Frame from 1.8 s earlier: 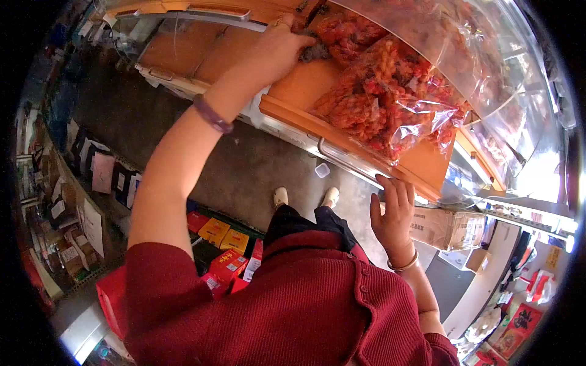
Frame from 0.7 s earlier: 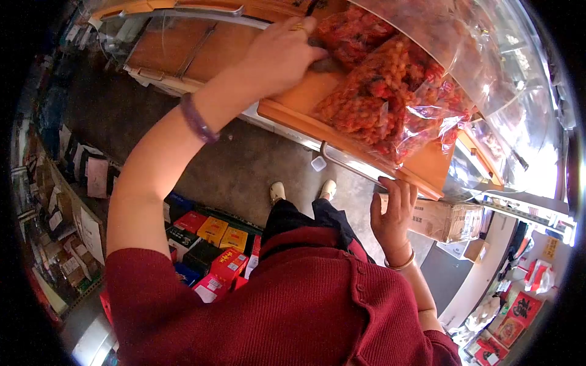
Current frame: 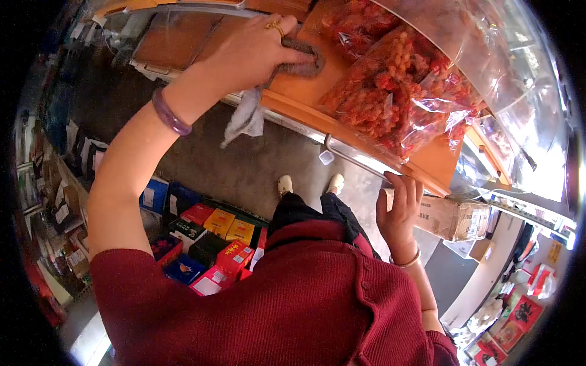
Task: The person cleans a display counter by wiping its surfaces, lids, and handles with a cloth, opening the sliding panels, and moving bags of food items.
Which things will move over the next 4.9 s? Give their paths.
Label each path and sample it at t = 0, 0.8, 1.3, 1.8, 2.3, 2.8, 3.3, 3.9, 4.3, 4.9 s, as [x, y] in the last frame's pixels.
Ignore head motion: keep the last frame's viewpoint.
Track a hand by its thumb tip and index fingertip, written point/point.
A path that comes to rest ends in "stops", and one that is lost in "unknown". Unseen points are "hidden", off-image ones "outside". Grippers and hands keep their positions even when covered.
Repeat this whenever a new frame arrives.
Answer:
grey cleaning cloth: [288, 66] [282, 53] [275, 72] [276, 83] [296, 85] [304, 93] [259, 79] [322, 79] [329, 77] [315, 106]
large clear bag of red-orange snacks: [398, 91] [398, 91] [398, 91] [398, 91] [405, 95] [432, 108] [458, 128] [451, 131] [446, 131] [446, 128]
left hand: [274, 60]/[304, 60] [265, 43]/[301, 39] [246, 76]/[282, 69] [252, 84]/[290, 88] [265, 92]/[298, 95] [278, 97]/[307, 97] [245, 67]/[274, 70] [391, 126]/[396, 120] [362, 148]/[372, 135] [301, 116]/[317, 103]
right hand: [388, 192]/[389, 174] [388, 193]/[391, 173] [386, 194]/[390, 176] [387, 192]/[389, 174] [417, 137]/[451, 110] [454, 137]/[471, 118] [496, 150]/[498, 133] [497, 153]/[494, 131] [492, 154]/[490, 132] [477, 151]/[486, 131]

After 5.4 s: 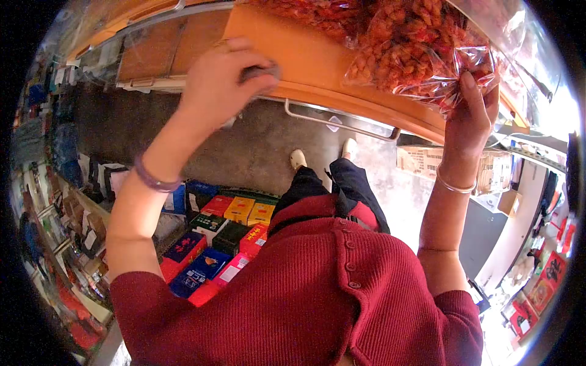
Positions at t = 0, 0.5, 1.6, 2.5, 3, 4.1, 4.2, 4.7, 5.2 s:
grey cleaning cloth: [260, 73] [226, 72] [216, 112] [197, 124] [217, 93] [202, 116] [221, 111] [208, 62] [327, 198]
large clear bag of red-orange snacks: [419, 53] [419, 52] [355, 41] stops
left hand: [269, 77]/[264, 65] [317, 85]/[306, 70] [210, 76]/[201, 63] [173, 64]/[174, 60] [225, 70]/[229, 53] [222, 66]/[218, 51] [228, 71]/[225, 56] [207, 25]/[199, 21] [319, 178]/[315, 168]
right hand: [470, 72]/[474, 50] [462, 71]/[471, 48] [382, 68]/[431, 32] [366, 157]/[361, 139] [368, 152]/[361, 138] [370, 155]/[362, 142] [370, 155]/[362, 143] [374, 156]/[367, 143] [321, 216]/[323, 168]

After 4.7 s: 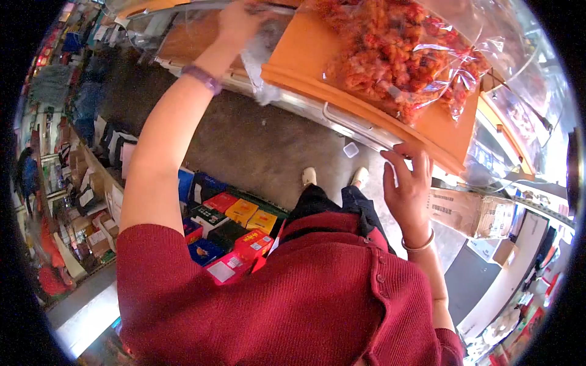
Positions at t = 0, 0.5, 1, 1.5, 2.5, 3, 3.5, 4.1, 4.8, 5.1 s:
grey cleaning cloth: [262, 55] [349, 191] [368, 105] [354, 176] [391, 161] [433, 176] [421, 169] [407, 157] [392, 134] [409, 170]
left hand: [270, 22]/[263, 16] [347, 169]/[344, 162] [354, 147]/[361, 141] [347, 143]/[348, 143] [347, 140]/[349, 143] stops
right hand: [392, 169]/[388, 155] [339, 208]/[351, 163] [371, 124]/[363, 108] [349, 131]/[337, 112] [416, 162]/[411, 142] [449, 180]/[452, 161] [435, 178]/[436, 161] [419, 160]/[413, 135] [394, 164]/[392, 146] [438, 182]/[433, 162]

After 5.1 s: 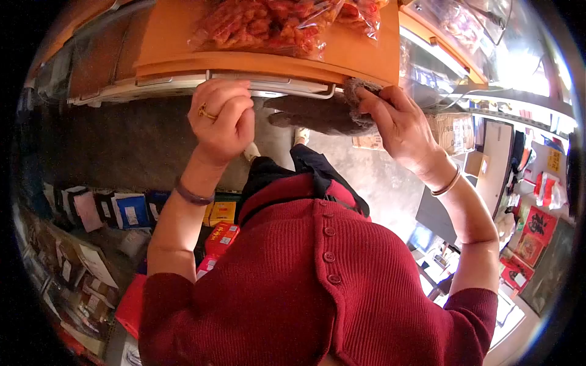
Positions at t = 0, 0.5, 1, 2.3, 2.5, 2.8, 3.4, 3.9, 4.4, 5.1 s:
grey cleaning cloth: [331, 110] [277, 105] [387, 80] [368, 68] [368, 88] [330, 68] [407, 101] [395, 49] [412, 102] [359, 114]
right hand: [372, 112]/[357, 92] [303, 101]/[280, 80] [408, 85]/[394, 56] [366, 83]/[362, 66] [385, 84]/[379, 69] [336, 66]/[337, 55] [409, 93]/[413, 81] [403, 53]/[405, 44] [427, 104]/[429, 96] [408, 118]/[408, 108]

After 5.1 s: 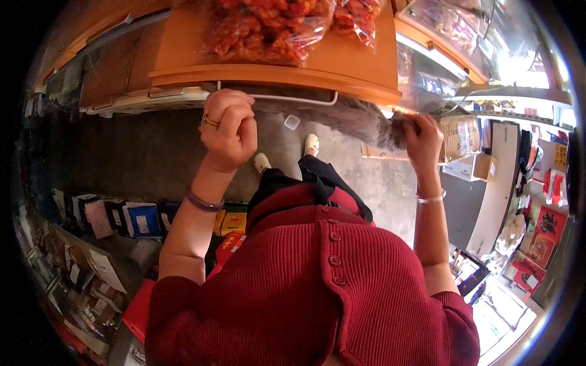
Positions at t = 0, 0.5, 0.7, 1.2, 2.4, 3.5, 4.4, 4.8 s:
grey cleaning cloth: [362, 121] [282, 145] [269, 155] [280, 101] [262, 101] [274, 112] [327, 131] [337, 83]
left hand: [247, 112]/[250, 115] [268, 146]/[273, 138] [250, 139]/[252, 133] [282, 116]/[270, 87] [261, 102]/[244, 101] [275, 121]/[259, 112] [271, 104]/[275, 96] [328, 107]/[327, 96]
right hand: [409, 122]/[409, 112] [300, 148]/[300, 122] [318, 141]/[318, 123] [320, 117]/[310, 99] [330, 112]/[310, 96] [331, 108]/[308, 97] [357, 131]/[358, 123] [327, 60]/[301, 21]

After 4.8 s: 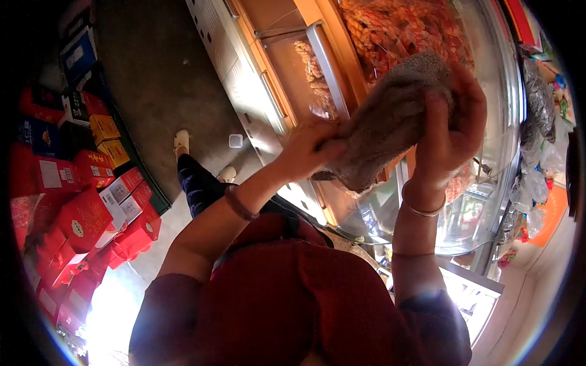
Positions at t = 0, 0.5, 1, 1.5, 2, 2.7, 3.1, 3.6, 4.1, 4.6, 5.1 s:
grey cleaning cloth: [389, 119] [288, 136] [342, 154] [338, 142] [332, 139] [335, 103] [329, 95] [321, 118] [324, 129] [324, 145] [323, 102]
left hand: [335, 136]/[338, 131] [272, 133]/[309, 126] [275, 144]/[274, 111] [340, 112]/[339, 107] [341, 114]/[342, 108] [341, 120]/[346, 114] [345, 111]/[347, 109] [346, 113]/[349, 112] [345, 116]/[347, 111] [316, 138]/[321, 142] [340, 122]/[340, 101]
right hand: [439, 90]/[460, 64] [342, 153]/[339, 110] [412, 134]/[409, 124] [362, 96]/[368, 86] [359, 92]/[363, 91] [340, 30]/[340, 26] [343, 34]/[346, 27] [358, 67]/[364, 68] [366, 102]/[369, 101] [357, 153]/[368, 145] [348, 168]/[354, 156]

